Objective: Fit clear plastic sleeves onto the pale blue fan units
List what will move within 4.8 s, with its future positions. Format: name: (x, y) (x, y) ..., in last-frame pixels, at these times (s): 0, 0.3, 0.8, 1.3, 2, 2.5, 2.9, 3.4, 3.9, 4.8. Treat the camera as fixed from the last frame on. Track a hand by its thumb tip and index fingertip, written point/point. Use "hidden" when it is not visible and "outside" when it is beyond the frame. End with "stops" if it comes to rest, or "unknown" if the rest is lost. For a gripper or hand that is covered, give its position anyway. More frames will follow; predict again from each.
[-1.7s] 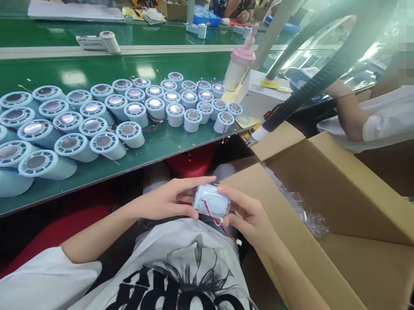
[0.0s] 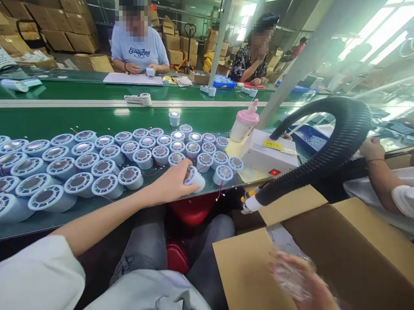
pale blue fan unit: (194, 178) (191, 240) (202, 242) (206, 246) (206, 254) (207, 256) (207, 257) (229, 224) (231, 216) (230, 226)
clear plastic sleeve: (290, 277) (221, 235) (210, 246) (209, 247) (211, 256) (213, 259) (213, 259) (234, 229) (234, 222) hidden
left hand: (200, 184)/(195, 174) (203, 219)/(204, 229) (202, 267)/(214, 231) (200, 267)/(215, 228) (194, 281)/(217, 234) (193, 281)/(217, 234) (191, 282)/(217, 236) (226, 238)/(237, 204) (227, 228)/(234, 206) (236, 216)/(235, 215)
right hand: (300, 269)/(273, 261) (214, 247)/(209, 222) (224, 242)/(225, 259) (213, 270)/(215, 245) (220, 268)/(220, 242) (226, 247)/(220, 250) (223, 231)/(207, 261) (237, 223)/(224, 234) (244, 213)/(229, 222) (324, 285)/(321, 287)

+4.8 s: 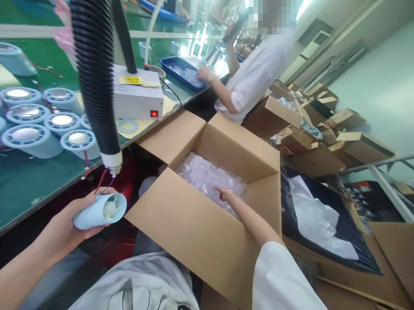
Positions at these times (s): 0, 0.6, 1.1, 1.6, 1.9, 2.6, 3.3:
pale blue fan unit: (101, 211) (8, 288) outside outside outside outside outside
clear plastic sleeve: hidden (86, 242) outside outside outside outside outside
left hand: (104, 196)/(111, 193) (91, 224)/(103, 229) (85, 270)/(87, 221) (64, 268)/(85, 220) (48, 307)/(73, 227) outside/(66, 238) outside/(62, 244)
right hand: (213, 180)/(213, 182) (135, 232)/(108, 222) (84, 238)/(92, 247) (86, 262)/(76, 242) (79, 273)/(87, 244) (67, 252)/(86, 239) (86, 229)/(89, 248)

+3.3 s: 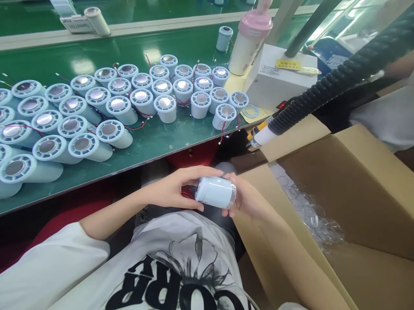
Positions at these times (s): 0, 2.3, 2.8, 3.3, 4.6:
pale blue fan unit: (214, 192) hidden (215, 38) stops
pale blue fan unit: (166, 108) (166, 108) (161, 107) (183, 163) (207, 182)
clear plastic sleeve: (219, 193) hidden (214, 40) stops

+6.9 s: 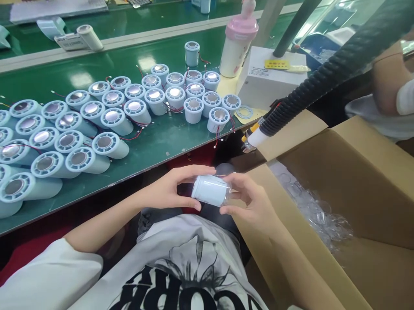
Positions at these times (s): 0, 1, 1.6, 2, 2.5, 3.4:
pale blue fan unit: (210, 190) (208, 198) (207, 198) (208, 198) (208, 194) (208, 202)
clear plastic sleeve: (213, 191) (213, 198) (212, 199) (213, 199) (213, 196) (211, 202)
left hand: (199, 211)/(215, 171) (196, 219)/(215, 179) (194, 221)/(213, 179) (195, 220)/(214, 179) (200, 214)/(212, 178) (198, 221)/(213, 179)
right hand: (219, 211)/(223, 183) (221, 209)/(220, 185) (223, 188)/(218, 193) (221, 179)/(209, 201) (224, 186)/(215, 191) (214, 217)/(212, 187)

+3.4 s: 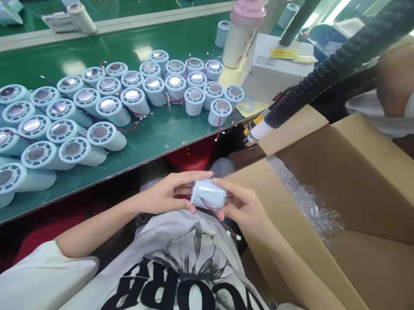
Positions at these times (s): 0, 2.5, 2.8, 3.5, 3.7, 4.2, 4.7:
pale blue fan unit: (208, 195) (170, 31) stops
pale blue fan unit: (135, 102) (129, 106) (141, 122) (190, 188) (198, 177) (204, 180) (203, 184)
clear plastic sleeve: (211, 195) (171, 34) stops
clear plastic sleeve: hidden hidden (257, 189) (215, 169) (214, 183) (210, 182) (208, 185)
left hand: (198, 213)/(214, 172) (140, 122)/(136, 110) (164, 135)/(148, 119) (204, 181)/(204, 182) (207, 186)/(207, 168) (204, 199)/(214, 166) (201, 203)/(212, 165)

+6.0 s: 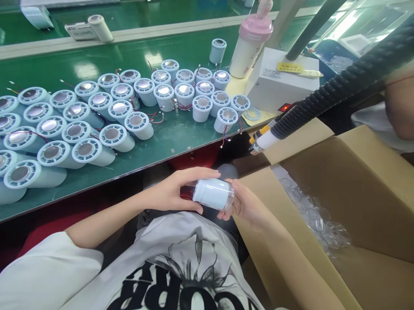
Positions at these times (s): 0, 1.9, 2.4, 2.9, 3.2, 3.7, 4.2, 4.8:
pale blue fan unit: (212, 194) hidden (177, 46) stops
pale blue fan unit: (139, 125) (139, 125) (139, 125) (148, 132) (191, 189) (207, 186) (210, 185) (213, 190)
clear plastic sleeve: (217, 195) hidden (178, 49) stops
clear plastic sleeve: hidden hidden hidden (266, 199) (218, 173) (213, 188) (215, 185) (218, 191)
right hand: (230, 177)/(219, 190) (329, 219)/(332, 221) unknown

